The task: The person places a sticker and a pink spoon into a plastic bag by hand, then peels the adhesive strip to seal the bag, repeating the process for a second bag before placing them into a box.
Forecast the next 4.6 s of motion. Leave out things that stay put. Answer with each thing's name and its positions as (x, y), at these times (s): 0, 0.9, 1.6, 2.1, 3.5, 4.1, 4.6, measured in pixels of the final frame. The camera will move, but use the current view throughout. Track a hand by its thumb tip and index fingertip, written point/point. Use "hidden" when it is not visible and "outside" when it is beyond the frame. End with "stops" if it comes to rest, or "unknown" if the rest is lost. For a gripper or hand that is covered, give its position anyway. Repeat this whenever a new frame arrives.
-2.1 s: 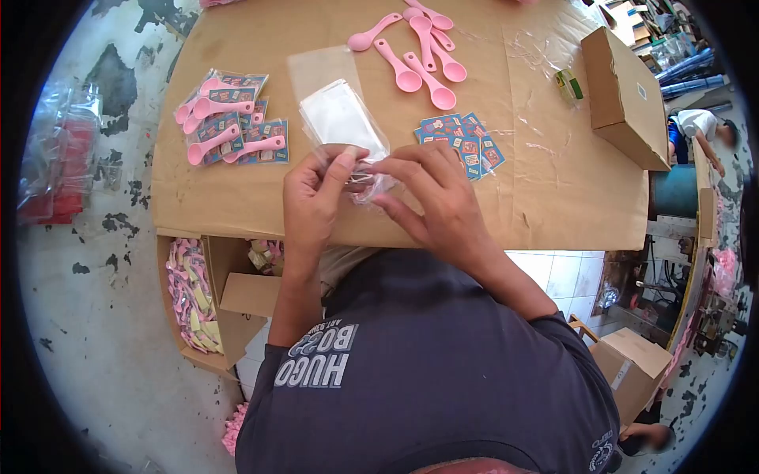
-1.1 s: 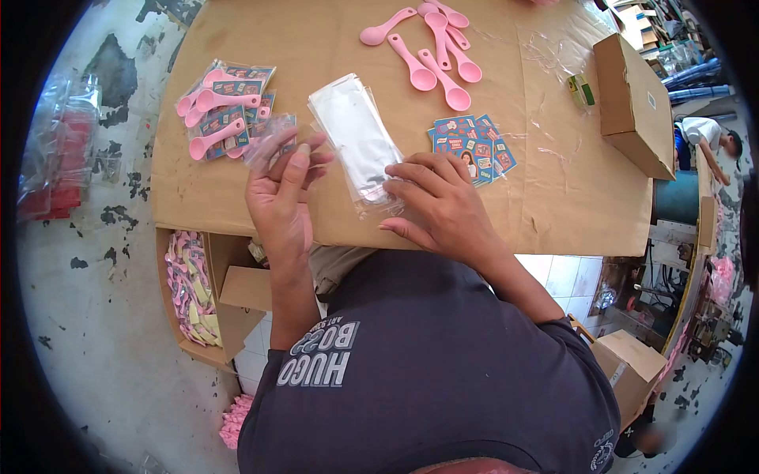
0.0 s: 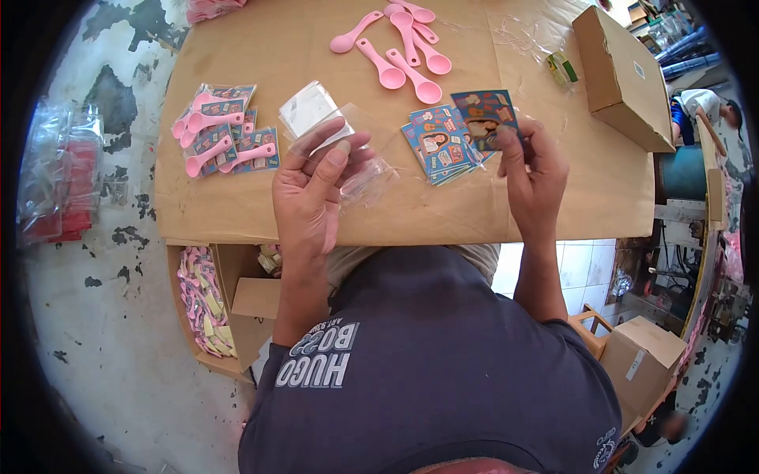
clear plastic bag: (332, 145) (351, 156) (377, 147) (360, 178) (298, 196) (300, 216) (259, 204)
blue sticker card: (486, 120) (380, 153) (386, 152) (361, 171) (289, 189) (299, 204) (261, 197)
pink spoon: (353, 33) (353, 33) (353, 33) (353, 33) (353, 33) (348, 36) (366, 60)
left hand: (341, 148)/(339, 117) (353, 153)/(352, 131) (369, 152)/(350, 104) (322, 152)/(335, 98) (256, 160)/(280, 138) (260, 182)/(290, 159) (208, 197)/(234, 160)
right hand: (502, 130)/(503, 127) (410, 168)/(414, 149) (412, 165)/(407, 153) (379, 190)/(391, 174) (461, 121)/(467, 115) (374, 24)/(351, 16) (377, 80)/(380, 71)

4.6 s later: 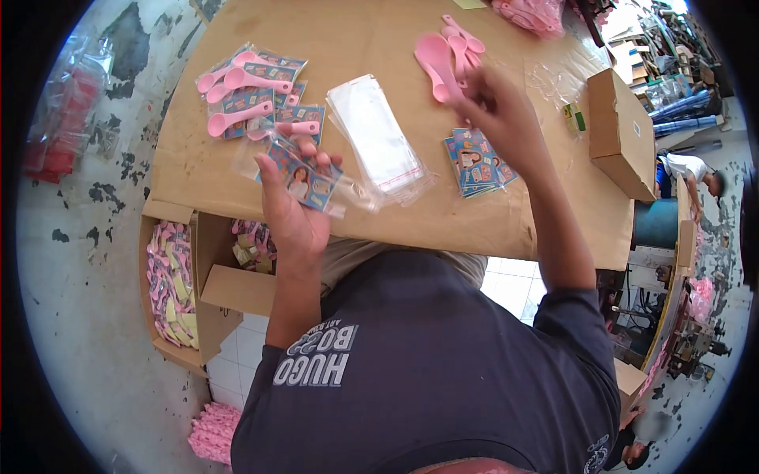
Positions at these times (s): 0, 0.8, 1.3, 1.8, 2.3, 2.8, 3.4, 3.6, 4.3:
clear plastic bag: (306, 178) (412, 203) (430, 211) (396, 206) (492, 210) (429, 215) (438, 236) (445, 235) (427, 220)
blue sticker card: (298, 173) (411, 200) (425, 209) (387, 189) (461, 210) (426, 230) (435, 247) (439, 246) (427, 221)
pink spoon: (445, 71) (426, 206) (440, 208) (388, 183) (493, 207) (417, 270) (420, 263) (422, 261) (426, 252)
left hand: (251, 155)/(287, 124) (409, 179)/(438, 144) (456, 201)/(469, 174) (396, 170)/(424, 145) (402, 172)/(436, 151) (451, 213)/(448, 172) (451, 238)/(456, 182) (456, 242)/(455, 182) (443, 213)/(448, 193)
right hand: (455, 92)/(454, 85) (468, 240)/(473, 224) (464, 251)/(486, 222) (489, 262)/(497, 253) (483, 225)/(497, 196) (499, 198)/(526, 169) (483, 193)/(494, 184) (503, 184)/(515, 178) (472, 213)/(470, 197)

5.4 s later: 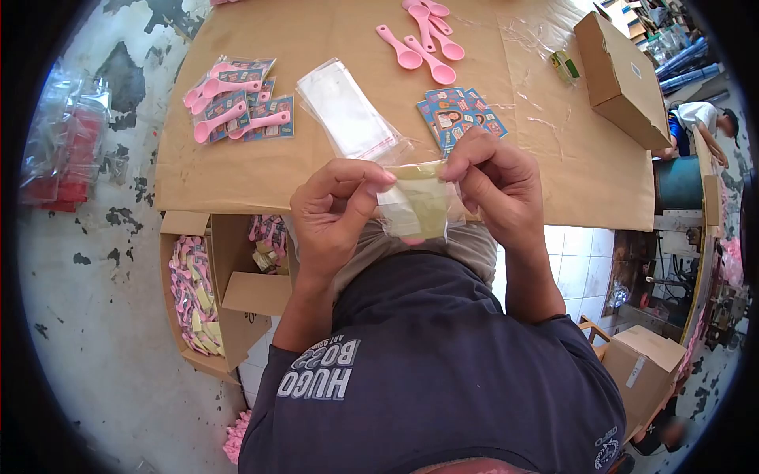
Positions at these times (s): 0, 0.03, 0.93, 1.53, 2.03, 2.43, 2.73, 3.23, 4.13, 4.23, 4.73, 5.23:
clear plastic bag: (417, 201) (416, 204) (265, 131) (238, 139) stops
blue sticker card: (416, 201) (415, 203) (266, 135) (243, 137) stops
pink spoon: (413, 238) (414, 242) (268, 124) (233, 141) stops
clear plastic bag: (347, 113) (347, 113) (347, 113) (316, 106) (344, 182) (328, 153) (315, 146) (303, 151) (353, 134) (357, 134) (353, 144) (356, 163)
blue sticker card: (448, 118) (448, 118) (448, 118) (448, 118) (448, 118) (454, 120) (470, 105) (407, 147) (407, 159) (409, 154) (365, 144) (363, 166)
left hand: (374, 182)/(376, 166) (374, 182)/(375, 169) (257, 152)/(251, 123) (282, 174)/(286, 155) (335, 152)/(348, 145) (334, 149)/(335, 132) (325, 137)/(325, 128) (323, 134)/(320, 121) (370, 133)/(366, 118) (376, 133)/(370, 119) (382, 141)/(379, 112) (331, 126)/(318, 73)
right hand: (459, 165)/(449, 168) (459, 166)/(449, 170) (419, 165)/(424, 147) (363, 141)/(369, 129) (398, 182)/(405, 164) (462, 120)/(485, 118) (483, 112)/(491, 113) (436, 140)/(431, 137) (431, 163)/(426, 151) (441, 156)/(440, 140) (403, 151)/(412, 130) (390, 170)/(390, 163)

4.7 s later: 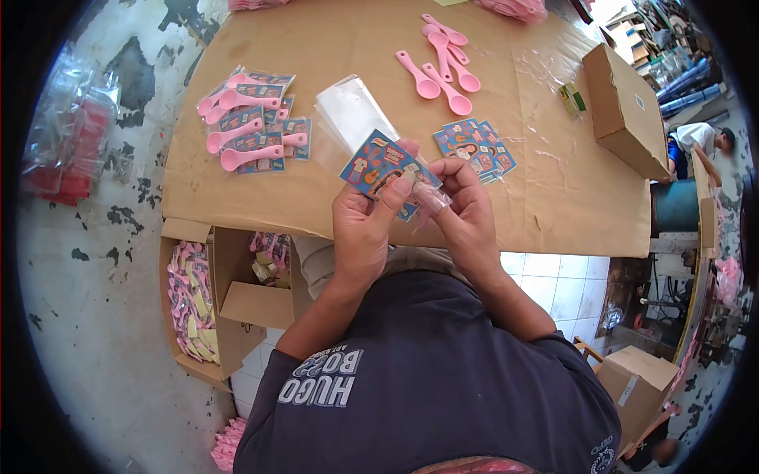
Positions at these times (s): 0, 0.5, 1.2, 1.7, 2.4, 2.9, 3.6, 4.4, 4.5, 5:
clear plastic bag: (379, 178) (383, 198) (418, 208) (308, 192) (308, 223) (291, 187) (393, 204) (452, 209) (437, 205) (445, 229)
blue sticker card: (385, 174) (384, 196) (392, 192) (297, 183) (300, 211) (284, 181) (386, 197) (440, 207) (428, 213) (432, 237)
pink spoon: (419, 76) (419, 76) (419, 76) (419, 76) (426, 88) (410, 200) (374, 184) (464, 180) (421, 248) (418, 270)
left hand: (405, 175)/(402, 144) (360, 159)/(347, 102) (411, 171)/(407, 119) (265, 154)/(282, 128) (275, 185)/(293, 157) (243, 170)/(259, 135) (362, 171)/(390, 142) (362, 180)/(396, 150) (409, 205)/(415, 159) (441, 220)/(432, 167)
right hand: (424, 185)/(432, 165) (409, 202)/(408, 195) (419, 208)/(440, 196) (444, 137)/(449, 128) (391, 56)/(388, 43) (447, 206)/(455, 200) (418, 225)/(444, 195) (442, 214)/(451, 180) (439, 211)/(451, 170) (470, 191)/(480, 173)

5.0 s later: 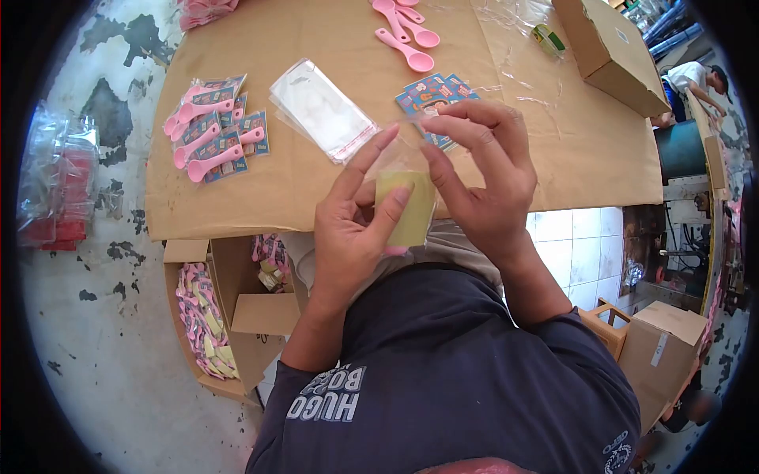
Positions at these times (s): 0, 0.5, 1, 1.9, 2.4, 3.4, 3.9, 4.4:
clear plastic bag: (404, 193) (407, 204) (422, 205) (398, 194) (406, 202) (357, 182) (233, 169) (229, 159)
blue sticker card: (404, 209) (406, 221) (417, 222) (397, 194) (406, 202) (358, 181) (240, 169) (235, 158)
pink spoon: (396, 250) (399, 254) (402, 259) (399, 230) (410, 242) (357, 163) (215, 174) (226, 159)
left hand: (407, 185)/(386, 127) (399, 208)/(382, 139) (419, 210)/(404, 152) (384, 177)/(385, 154) (376, 181)/(381, 157) (353, 204)/(349, 173) (239, 178)/(230, 152) (264, 195)/(258, 171)
right hand: (434, 144)/(437, 119) (422, 137)/(418, 120) (518, 92)/(528, 84) (435, 172)/(432, 156) (435, 165)/(426, 158) (408, 194)/(420, 147) (428, 158)/(431, 150) (342, 148)/(346, 126)

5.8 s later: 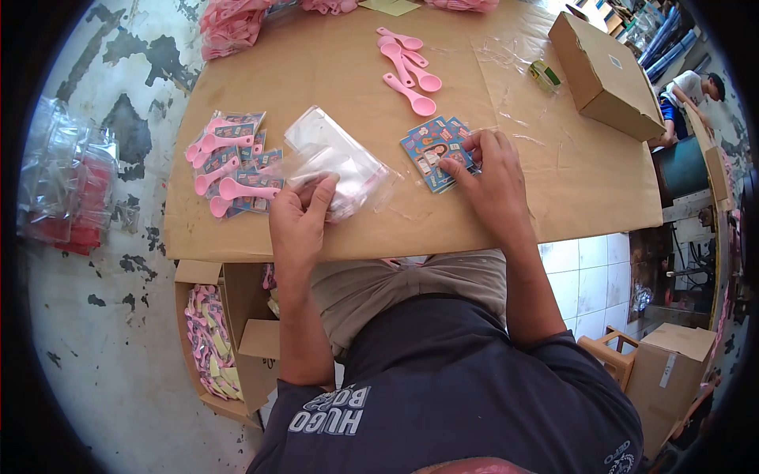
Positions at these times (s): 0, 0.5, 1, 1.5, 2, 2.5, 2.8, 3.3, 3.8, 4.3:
clear plastic bag: (320, 175) (334, 187) (265, 203) (279, 195) (331, 187) (348, 187) (339, 198) (354, 223) (320, 232) (328, 268)
blue sticker card: (436, 152) (424, 127) (356, 182) (376, 187) (374, 207) (353, 194) (344, 201) (336, 221) (300, 230) (303, 262)
left hand: (331, 172)/(336, 169) (332, 186)/(330, 174) (261, 195)/(271, 186) (274, 192)/(280, 179) (330, 180)/(332, 158) (362, 196)/(357, 168) (362, 205)/(338, 157) (321, 199)/(306, 149) (267, 197)/(275, 168) (269, 243)/(284, 213)
right hand: (452, 156)/(472, 144) (445, 140)/(451, 138) (375, 186)/(383, 182) (397, 193)/(398, 189) (399, 208)/(397, 209) (387, 203)/(395, 190) (367, 201)/(365, 197) (367, 221)/(384, 225) (420, 243)/(423, 235) (380, 86)/(370, 72)

